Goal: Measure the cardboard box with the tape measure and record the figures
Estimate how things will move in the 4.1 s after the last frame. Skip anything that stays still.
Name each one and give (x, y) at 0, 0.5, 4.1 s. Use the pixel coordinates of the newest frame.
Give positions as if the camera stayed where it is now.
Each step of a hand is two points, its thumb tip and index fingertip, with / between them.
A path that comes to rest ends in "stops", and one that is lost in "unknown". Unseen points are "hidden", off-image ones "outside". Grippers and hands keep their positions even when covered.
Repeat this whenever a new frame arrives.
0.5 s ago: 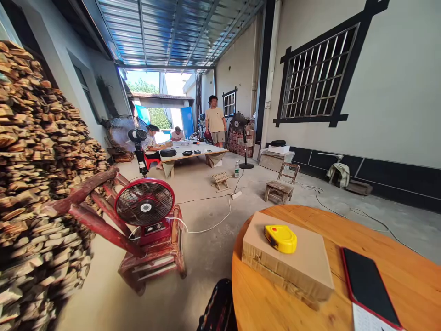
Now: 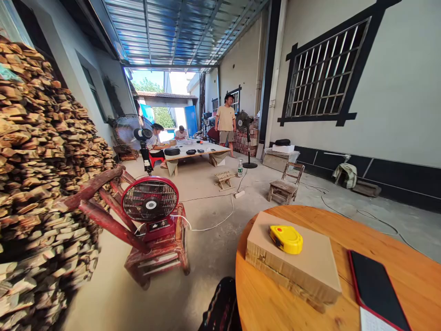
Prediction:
cardboard box: (291, 257) (291, 257) (298, 269)
yellow tape measure: (286, 239) (286, 239) (370, 306)

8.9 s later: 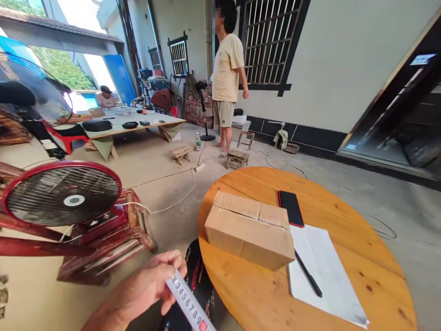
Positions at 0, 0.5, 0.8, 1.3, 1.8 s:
left hand: (175, 267)/(173, 273) (167, 222)/(176, 233) (209, 218)/(203, 200) (217, 214)/(216, 201) (217, 214)/(212, 200)

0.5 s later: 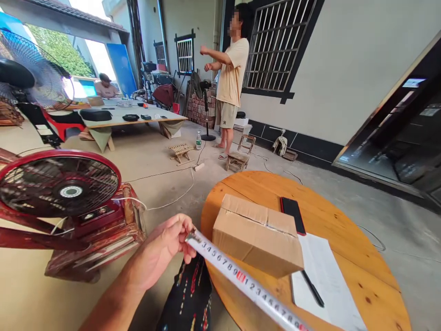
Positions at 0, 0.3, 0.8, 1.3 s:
left hand: (184, 223)/(190, 234) (219, 221)/(211, 201) (227, 217)/(224, 204) (227, 217)/(221, 202)

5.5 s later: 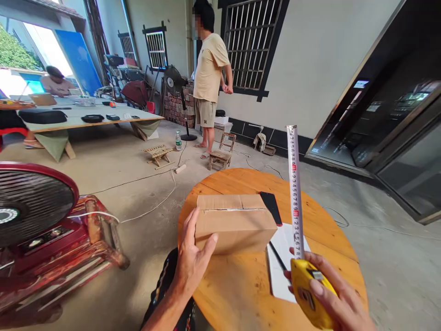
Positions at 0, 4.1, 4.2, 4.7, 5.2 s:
cardboard box: (233, 224) (216, 210) stops
yellow tape measure: (314, 292) hidden (261, 325) (230, 225) (221, 202)
left hand: (211, 232)/(197, 208) (218, 274)/(224, 262) (220, 277)/(229, 265) (207, 258)/(207, 235) (206, 236)/(209, 220)

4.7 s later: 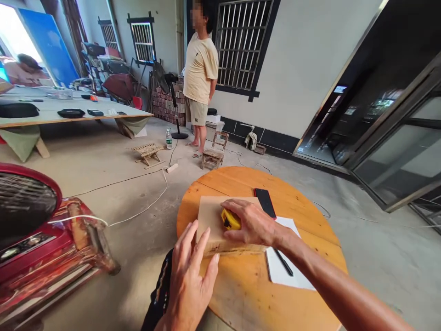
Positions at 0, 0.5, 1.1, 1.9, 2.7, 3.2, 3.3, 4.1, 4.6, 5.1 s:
yellow tape measure: (231, 220) (219, 198) stops
black pen: (283, 262) (283, 262) (358, 263) (400, 309) (386, 308) (340, 281) (337, 282) (332, 278) (327, 278) (327, 277)
white sheet of paper: (289, 256) (289, 256) (289, 256) (291, 252) (282, 253) (277, 252) stops
left hand: (211, 252)/(211, 230) (207, 232)/(209, 217) (246, 281)/(257, 268) (283, 296)/(288, 290) (295, 296)/(302, 295) (296, 289)/(299, 280) (297, 288)/(298, 279) (296, 287)/(297, 277) stops
right hand: (227, 234)/(219, 206) (291, 240)/(289, 247) (353, 265)/(343, 257) (403, 316)/(379, 301) (360, 292)/(347, 285) (318, 270)/(310, 271) (316, 270)/(307, 271) (311, 269)/(305, 273) (307, 269)/(302, 272) (307, 268)/(302, 270)

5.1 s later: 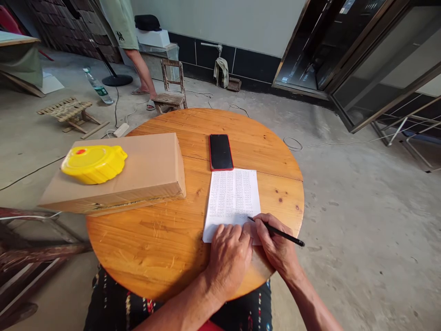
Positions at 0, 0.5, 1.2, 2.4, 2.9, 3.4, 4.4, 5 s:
black pen: (276, 231) (276, 231) (278, 231) (283, 231) (281, 231) (279, 230) (281, 232) (289, 234)
right hand: (259, 221)/(253, 223) (258, 221)/(253, 225) (260, 221)/(255, 223) (264, 220)/(259, 223) (263, 220)/(258, 224) (261, 220)/(257, 224) (263, 221)/(258, 224) (268, 221)/(263, 225)

